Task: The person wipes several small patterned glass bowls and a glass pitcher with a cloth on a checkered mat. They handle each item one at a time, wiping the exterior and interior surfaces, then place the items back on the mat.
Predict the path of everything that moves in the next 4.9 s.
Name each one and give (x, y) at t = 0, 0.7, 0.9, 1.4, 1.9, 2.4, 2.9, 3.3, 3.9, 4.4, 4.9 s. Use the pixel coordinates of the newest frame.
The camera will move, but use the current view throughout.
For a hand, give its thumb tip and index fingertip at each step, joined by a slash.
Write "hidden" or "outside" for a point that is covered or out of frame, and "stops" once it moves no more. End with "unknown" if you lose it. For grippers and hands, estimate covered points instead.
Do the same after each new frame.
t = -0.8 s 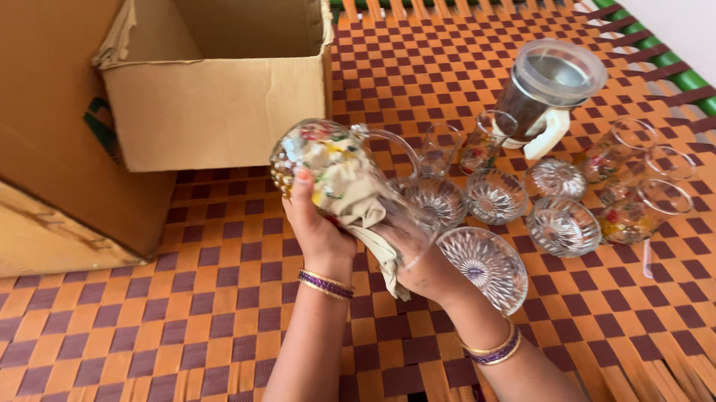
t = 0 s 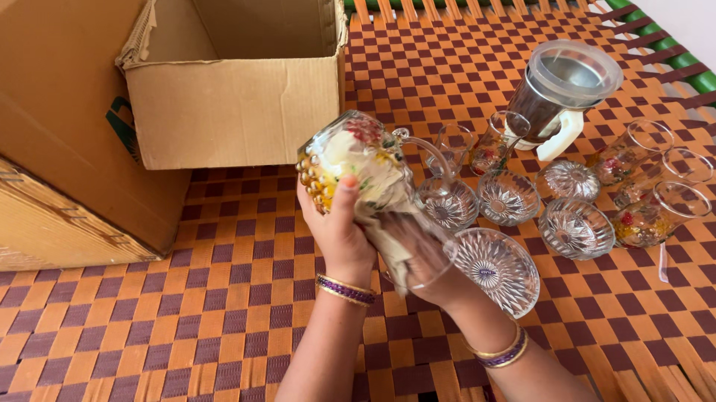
decorated glass pitcher: (375, 195) (394, 204) (388, 213) (411, 205) (429, 221) (368, 176) (373, 178) (410, 202) (445, 213) (418, 203) (371, 178)
cream wiping cloth: (375, 195) (411, 243) (399, 243) (407, 178) (434, 226) (371, 182) (389, 197) (405, 185) (450, 185) (412, 179) (371, 178)
left hand: (346, 180)/(325, 154) (358, 198)/(364, 154) (314, 208)/(369, 155) (342, 211)/(377, 153) (358, 227)/(404, 162) (298, 178)/(327, 147) (305, 182)/(333, 144) (372, 206)/(373, 138) (415, 225)/(412, 154) (379, 181)/(385, 159) (310, 169)/(338, 150)
right hand: (372, 258)/(369, 223) (395, 247)/(385, 213) (403, 254)/(395, 205) (398, 235)/(388, 207) (413, 236)/(411, 198) (405, 228)/(386, 206) (407, 243)/(401, 197) (396, 236)/(385, 212) (420, 223)/(423, 180) (401, 238)/(409, 194) (410, 233)/(392, 206)

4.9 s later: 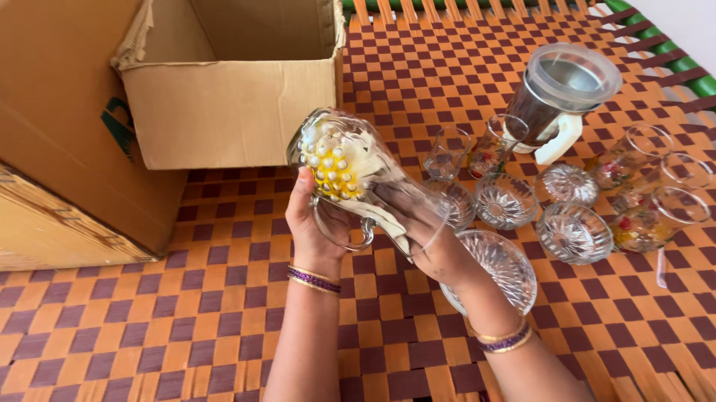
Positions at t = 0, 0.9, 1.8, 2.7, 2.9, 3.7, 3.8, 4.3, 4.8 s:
decorated glass pitcher: (364, 179) (340, 170) (357, 177) (419, 201) (409, 199) (336, 170) (339, 173) (393, 178) (404, 195)
cream wiping cloth: (364, 179) (376, 198) (419, 212) (432, 190) (420, 187) (405, 215) (406, 219) (465, 200) (471, 212)
left hand: (302, 169)/(331, 150) (269, 175)/(302, 149) (290, 177)/(326, 147) (390, 195)/(387, 148) (371, 184)/(375, 153) (262, 172)/(306, 145) (263, 171)/(308, 142) (337, 196)/(278, 131) (374, 238)/(346, 154)
right hand: (402, 233)/(384, 206) (404, 237)/(395, 210) (423, 241)/(412, 214) (417, 226)/(403, 196) (402, 211)/(393, 170) (416, 261)/(397, 223) (409, 266)/(404, 212) (456, 216)/(472, 190) (466, 228)/(477, 195)

